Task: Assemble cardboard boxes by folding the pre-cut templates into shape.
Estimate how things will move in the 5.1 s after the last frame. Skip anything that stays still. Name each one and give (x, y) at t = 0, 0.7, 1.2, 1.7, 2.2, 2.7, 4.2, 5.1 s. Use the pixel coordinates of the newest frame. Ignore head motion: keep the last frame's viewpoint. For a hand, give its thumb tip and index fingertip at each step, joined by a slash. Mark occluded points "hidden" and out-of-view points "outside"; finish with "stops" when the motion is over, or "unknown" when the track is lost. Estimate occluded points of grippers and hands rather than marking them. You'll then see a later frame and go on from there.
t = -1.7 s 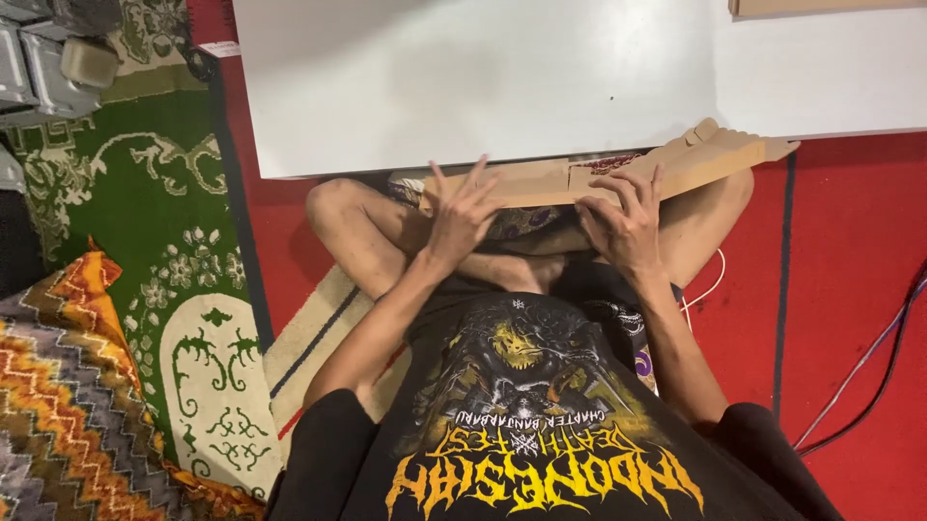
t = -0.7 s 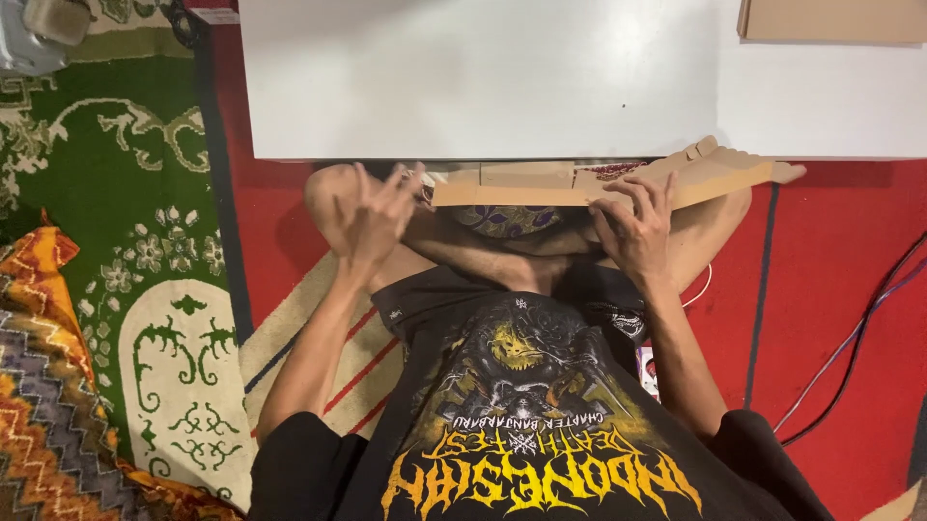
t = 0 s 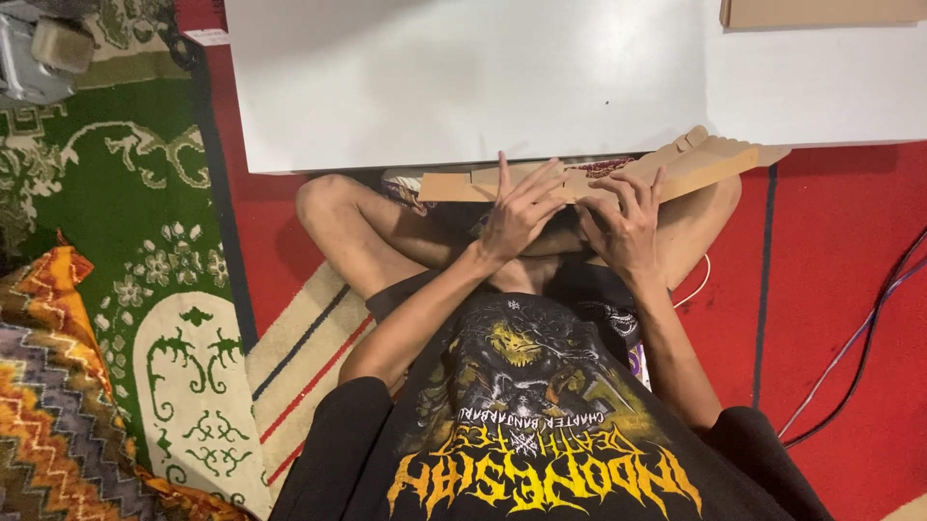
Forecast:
left hand: (564, 204)/(565, 204) (461, 209)/(471, 200) (409, 188)/(401, 165) (579, 203)/(580, 197) (491, 202)/(491, 202) (464, 210)/(476, 200) (492, 203)/(493, 203) (400, 193)/(404, 166)

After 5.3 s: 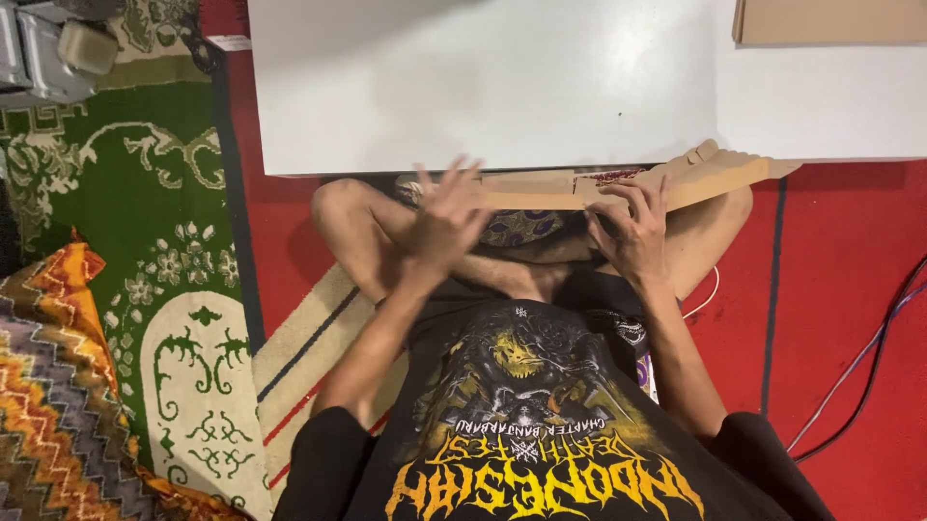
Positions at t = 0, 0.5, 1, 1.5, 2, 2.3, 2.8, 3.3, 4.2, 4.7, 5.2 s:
left hand: (496, 205)/(499, 181) (551, 213)/(554, 212) (477, 211)/(482, 206) (419, 203)/(429, 185) (586, 215)/(588, 205) (561, 209)/(563, 210) (488, 215)/(486, 212) (475, 224)/(485, 218) (579, 216)/(585, 210) (513, 212)/(517, 211) (473, 220)/(484, 212)

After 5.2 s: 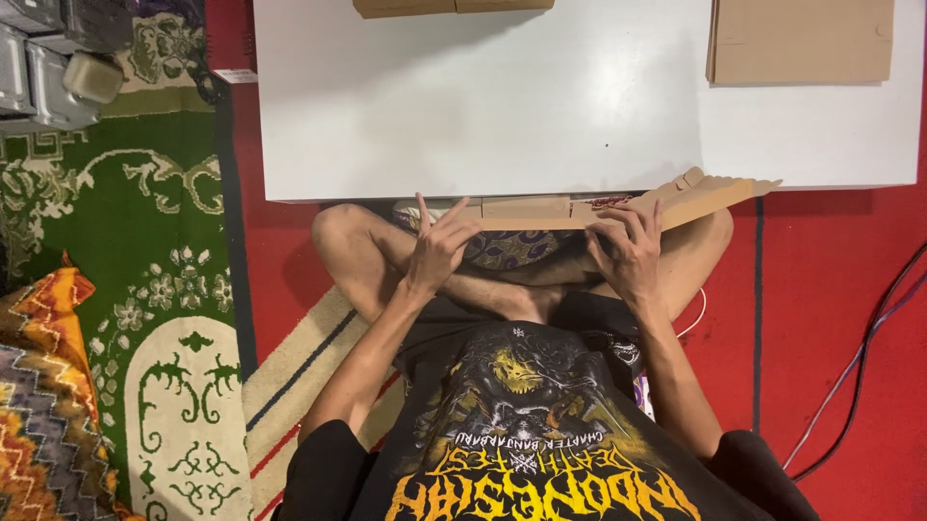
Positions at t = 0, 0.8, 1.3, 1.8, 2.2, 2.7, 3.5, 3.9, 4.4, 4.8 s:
left hand: (472, 238)/(482, 231) (534, 229)/(529, 209) (550, 230)/(554, 228) (480, 230)/(484, 226) (453, 243)/(472, 228) (516, 239)/(507, 225) (466, 242)/(469, 238) (461, 249)/(474, 237) (416, 234)/(410, 205) (447, 228)/(457, 220)
right hand: (589, 231)/(590, 228) (584, 231)/(585, 228) (587, 232)/(589, 229) (588, 232)/(589, 229) (588, 235)/(588, 232) (574, 233)/(577, 229) (579, 239)/(579, 237) (579, 240)/(580, 238) (589, 232)/(589, 230) (610, 219)/(603, 212)

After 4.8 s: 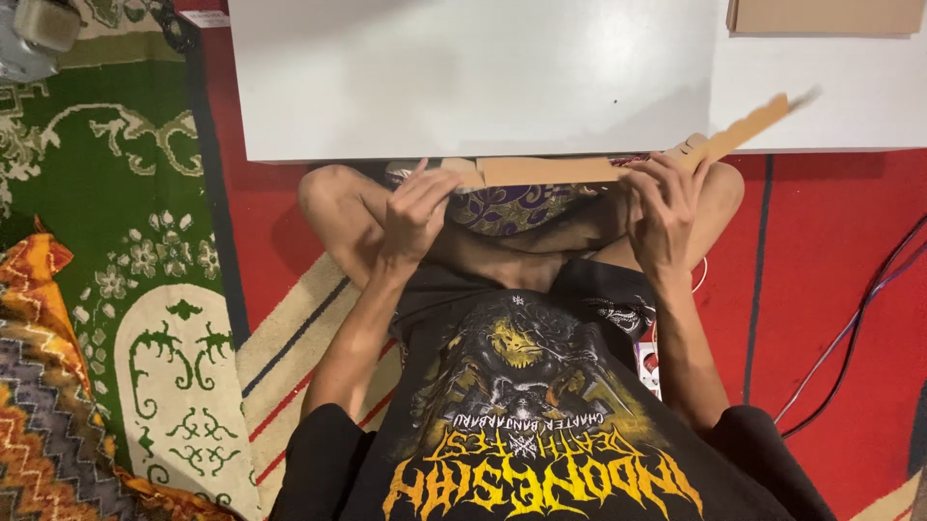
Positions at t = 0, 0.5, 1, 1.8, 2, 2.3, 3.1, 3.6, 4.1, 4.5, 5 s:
brown cardboard box template with scalloped edges: (614, 169) (614, 92) (579, 104) (589, 97) (589, 95) (592, 97) (580, 97) (577, 90) (576, 84) (575, 84) (536, 59)
left hand: (450, 191)/(462, 183) (437, 150)/(448, 147) (466, 191)/(463, 173) (465, 178)/(463, 148) (463, 176)/(463, 148) (482, 157)/(462, 148) (492, 155)/(478, 123) (496, 158)/(472, 119) (491, 161)/(467, 119) (487, 161)/(468, 125) (497, 178)/(481, 154)
right hand: (629, 183)/(623, 175) (610, 142)/(605, 136) (584, 181)/(578, 171) (632, 154)/(629, 160) (636, 152)/(629, 159) (663, 156)/(638, 159) (620, 159)/(626, 170) (658, 146)/(658, 149) (629, 138)/(637, 133) (616, 137)/(638, 131) (606, 64)/(620, 45)

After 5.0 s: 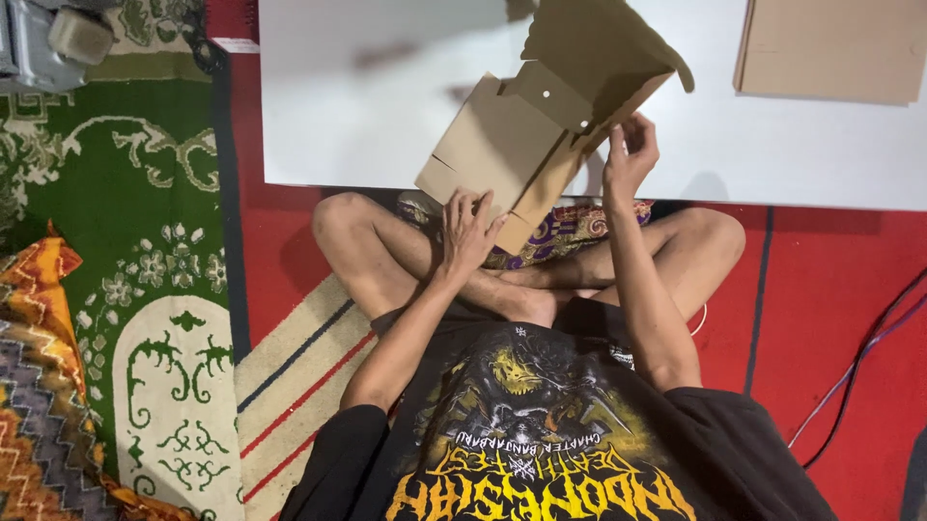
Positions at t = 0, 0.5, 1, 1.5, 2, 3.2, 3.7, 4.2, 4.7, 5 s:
brown cardboard box template with scalloped edges: (547, 113) (547, 119) (532, 128) (513, 118) (515, 117) (482, 145) (485, 141) (482, 148) (478, 146) (471, 161)
left hand: (505, 219)/(490, 196) (482, 214)/(465, 181) (474, 212)/(463, 197) (485, 218)/(478, 219) (486, 212)/(460, 172) (491, 221)/(490, 191) (497, 188)/(479, 147) (493, 228)/(482, 216) (481, 218)/(485, 186) (479, 220)/(482, 198)
right hand: (613, 122)/(626, 106) (573, 142)/(608, 116) (557, 192)/(562, 167) (550, 198)/(571, 163) (526, 222)/(540, 195) (538, 266)/(546, 207) (579, 219)/(581, 198) (569, 214)/(563, 204) (550, 224)/(553, 198) (558, 226)/(552, 211)

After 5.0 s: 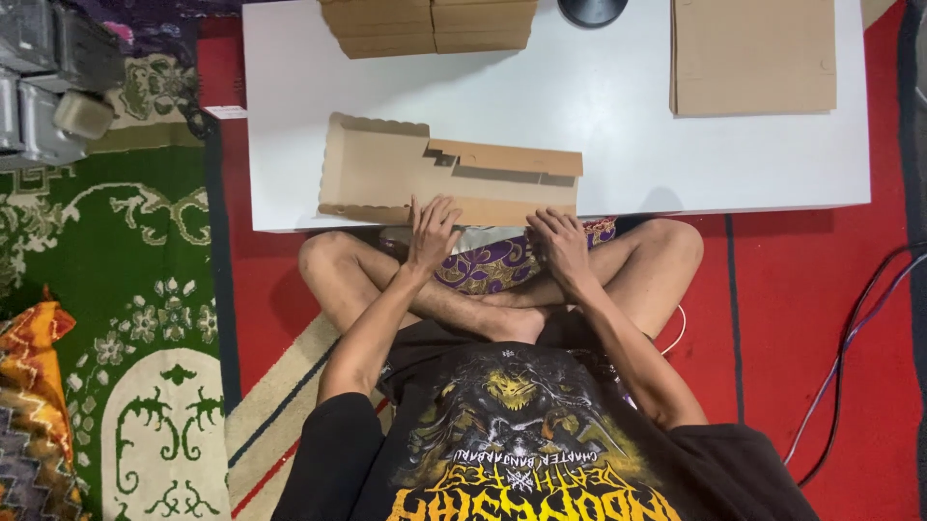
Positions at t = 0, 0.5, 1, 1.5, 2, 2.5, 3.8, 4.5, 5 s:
brown cardboard box template with scalloped edges: (448, 177) (423, 218) (438, 240) (429, 237) (432, 237) (436, 247) (451, 242) (445, 251) (441, 250)
left hand: (461, 232)/(461, 210) (449, 231)/(448, 232) (461, 249)/(466, 248) (432, 251)/(439, 246) (463, 255)/(471, 244) (499, 266)/(511, 259) (467, 251)/(462, 248) (468, 261)/(469, 256) (457, 261)/(457, 258)
right hand: (534, 230)/(527, 217) (551, 221)/(555, 220) (491, 250)/(487, 245) (548, 253)/(538, 246) (555, 261)/(547, 255) (543, 267)/(541, 261) (509, 252)/(504, 246) (494, 266)/(486, 256) (558, 258)/(548, 251)

